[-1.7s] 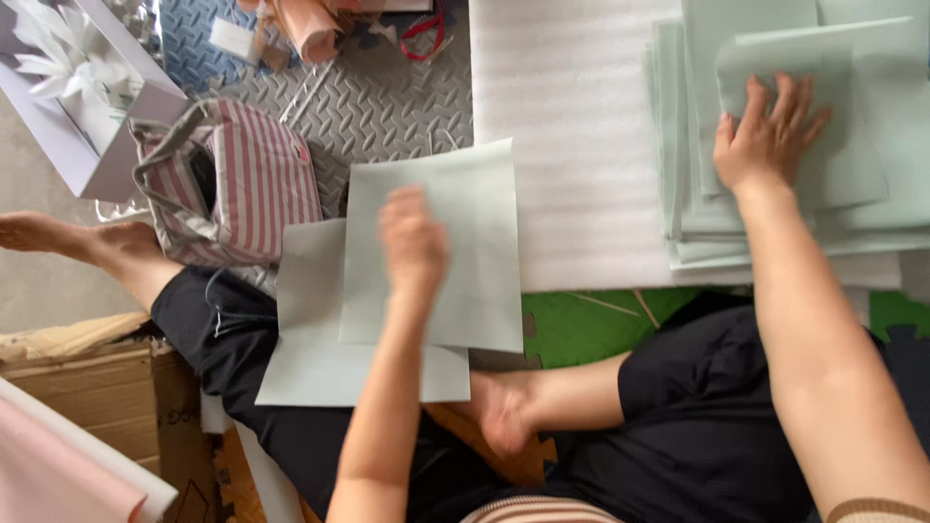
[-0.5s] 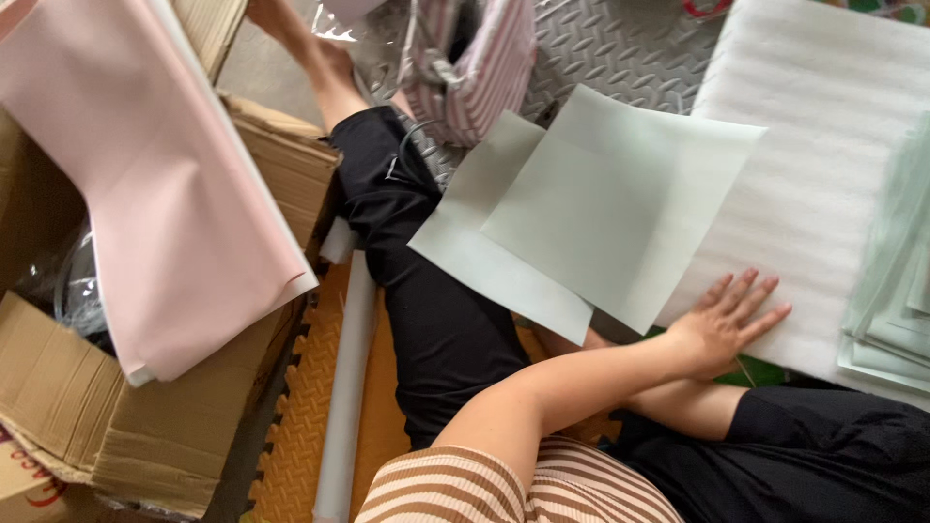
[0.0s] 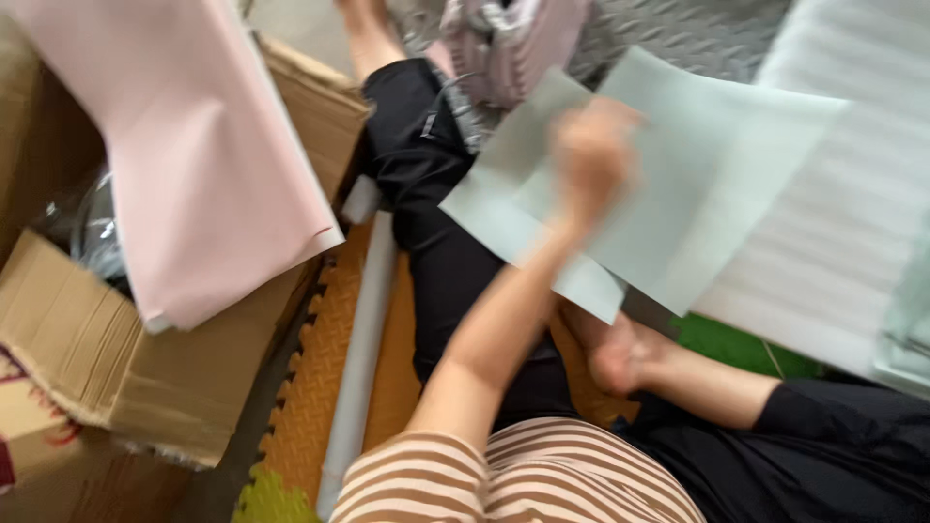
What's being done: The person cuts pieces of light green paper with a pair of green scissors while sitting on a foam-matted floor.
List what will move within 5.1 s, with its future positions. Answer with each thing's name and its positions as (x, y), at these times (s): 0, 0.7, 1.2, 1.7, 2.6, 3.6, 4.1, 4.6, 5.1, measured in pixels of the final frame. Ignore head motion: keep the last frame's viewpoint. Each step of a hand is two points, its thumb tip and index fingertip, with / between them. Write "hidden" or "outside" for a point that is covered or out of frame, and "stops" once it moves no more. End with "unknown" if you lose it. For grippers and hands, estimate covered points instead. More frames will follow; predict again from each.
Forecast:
light green paper sheet: (683, 177) (683, 177) (683, 177) (683, 177) (676, 173) (741, 250) (769, 261) (796, 254) (792, 248)
red and black pliers: hidden (603, 102) (584, 82) outside outside outside stops
left hand: (618, 141)/(638, 127) (555, 154)/(532, 143) (535, 99)/(516, 88) (868, 146)/(894, 147) (715, 246)/(737, 205) (645, 225)/(654, 203) (722, 292)/(738, 241) (767, 278)/(767, 233) (741, 252)/(732, 247)
right hand: (643, 356)/(637, 382) outside outside outside outside (856, 266)/(849, 259) (801, 252)/(789, 249) (804, 259)/(793, 253) (831, 265)/(817, 254)

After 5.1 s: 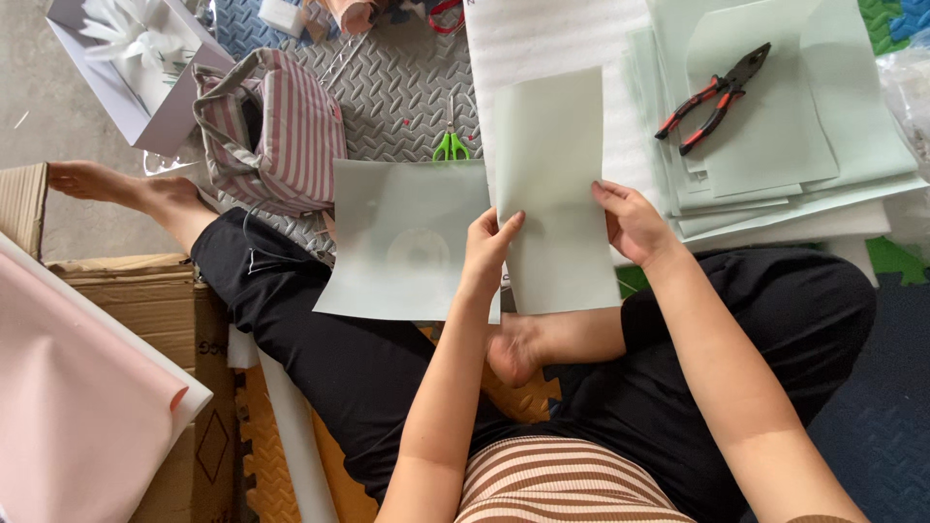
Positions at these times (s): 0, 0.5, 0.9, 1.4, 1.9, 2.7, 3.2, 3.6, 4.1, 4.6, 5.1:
light green paper sheet: (555, 196) (560, 188) (584, 197) (602, 198) (618, 273) (568, 220) (563, 219) (561, 220) (563, 220) (562, 222) (568, 200)
left hand: (529, 218)/(526, 217) (567, 221)/(502, 178) (503, 225)/(443, 185) (487, 223)/(455, 208) (572, 317)/(568, 218) (518, 236)/(520, 237) (514, 241)/(517, 242) (513, 241)/(513, 250) (513, 243)/(514, 248) (515, 244)/(513, 248) (508, 236)/(508, 250)
right hand: (589, 192)/(579, 189) (606, 172)/(601, 196) (662, 173)/(657, 160) (703, 164)/(686, 159) (647, 196)/(661, 191) (602, 187)/(606, 186) (593, 187)/(609, 192) (610, 174)/(607, 178) (609, 175)/(610, 183) (609, 177)/(608, 181) (625, 165)/(612, 172)

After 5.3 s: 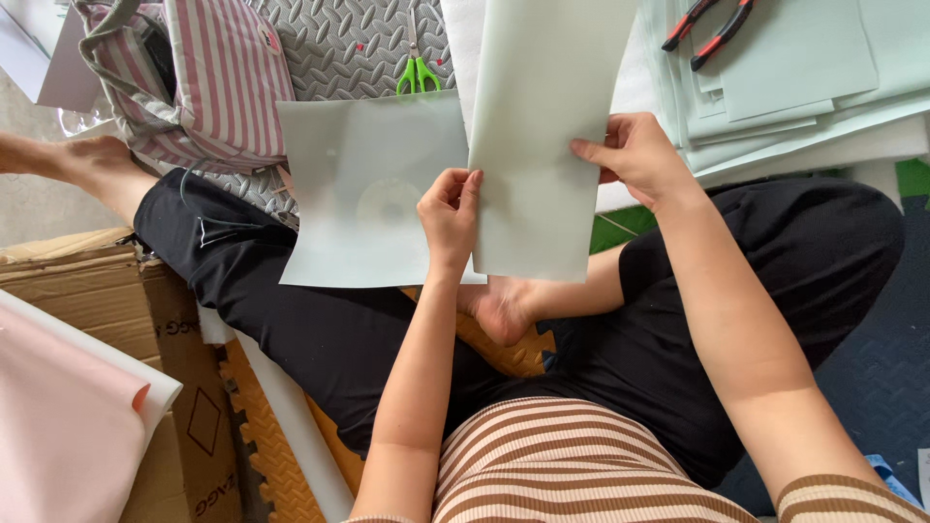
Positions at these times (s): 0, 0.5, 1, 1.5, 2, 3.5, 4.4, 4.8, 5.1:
light green paper sheet: (541, 131) (552, 127) (562, 112) (560, 144) (550, 177) (583, 152) (547, 128) (515, 84) (518, 68)
light green paper sheet: (372, 190) (372, 190) (372, 190) (372, 190) (372, 190) (391, 193) (346, 352) (302, 368) (302, 368)
left hand: (476, 180)/(480, 189) (488, 185)/(485, 197) (494, 186)/(486, 202) (496, 161)/(502, 173) (488, 121)/(490, 130) (330, 231)/(303, 232) (256, 389)/(207, 371) (455, 166)/(411, 130) (469, 109)/(465, 119)
right hand: (564, 141)/(573, 140) (577, 130)/(580, 132) (591, 120)/(593, 118) (585, 136)/(594, 137) (570, 165)/(575, 164) (606, 138)/(616, 141) (575, 117)/(581, 121) (530, 70)/(545, 73) (532, 48)/(547, 55)

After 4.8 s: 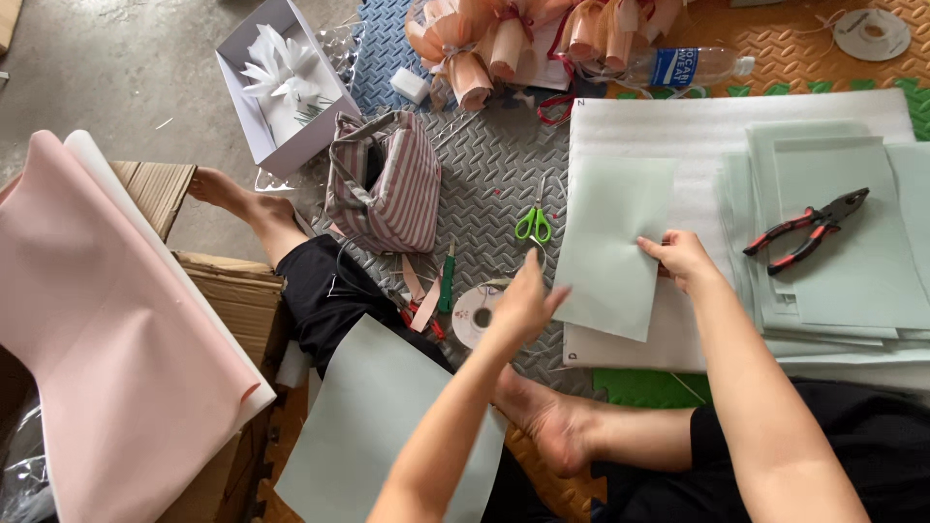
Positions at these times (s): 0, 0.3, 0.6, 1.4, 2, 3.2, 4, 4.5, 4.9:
light green paper sheet: (615, 247) (622, 237) (624, 213) (628, 210) (608, 207) stops
green scissors: (535, 218) (535, 218) (535, 218) (535, 218) (527, 243) (533, 330) (548, 277) (549, 350) (549, 350)
left hand: (564, 292)/(532, 257) (579, 255)/(572, 261) (584, 240)/(575, 244) (504, 255)/(505, 253) (535, 256)/(524, 246) (550, 339)/(548, 326) (565, 289)/(550, 281) (556, 354)/(571, 347) (556, 359)/(577, 355)
right hand: (630, 240)/(640, 246) (635, 225)/(645, 233) (631, 237)/(640, 215) (578, 296)/(585, 253) (571, 258)/(569, 236) (568, 248)/(581, 215) (552, 258)/(552, 223) (567, 250)/(564, 217) (568, 248)/(564, 215)

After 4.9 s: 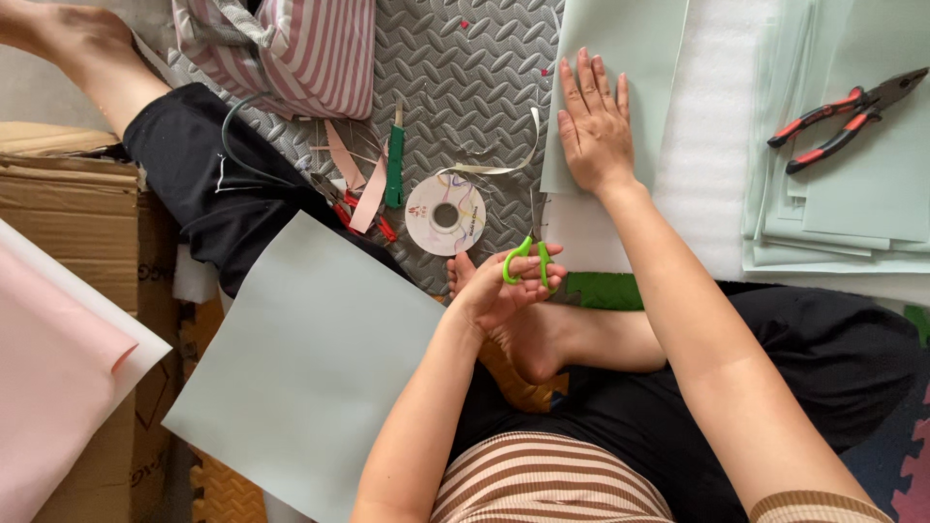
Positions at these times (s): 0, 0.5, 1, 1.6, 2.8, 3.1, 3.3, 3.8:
green scissors: (529, 253) (544, 238) (543, 238) (554, 236) (534, 230) (532, 218) (531, 217) (532, 181)
left hand: (540, 266)/(560, 256) (541, 245)/(563, 235) (551, 250)/(562, 241) (554, 251)/(573, 228) (533, 245)/(555, 226) (533, 234)/(553, 211) (535, 237)/(549, 214) (535, 199)/(553, 183)
right hand: (561, 117)/(563, 66) (561, 117)/(562, 66) (563, 116)/(564, 67) (561, 112)/(564, 65) (564, 111)/(561, 62) (570, 94)/(567, 45) (574, 89)/(575, 39) (569, 52)/outside

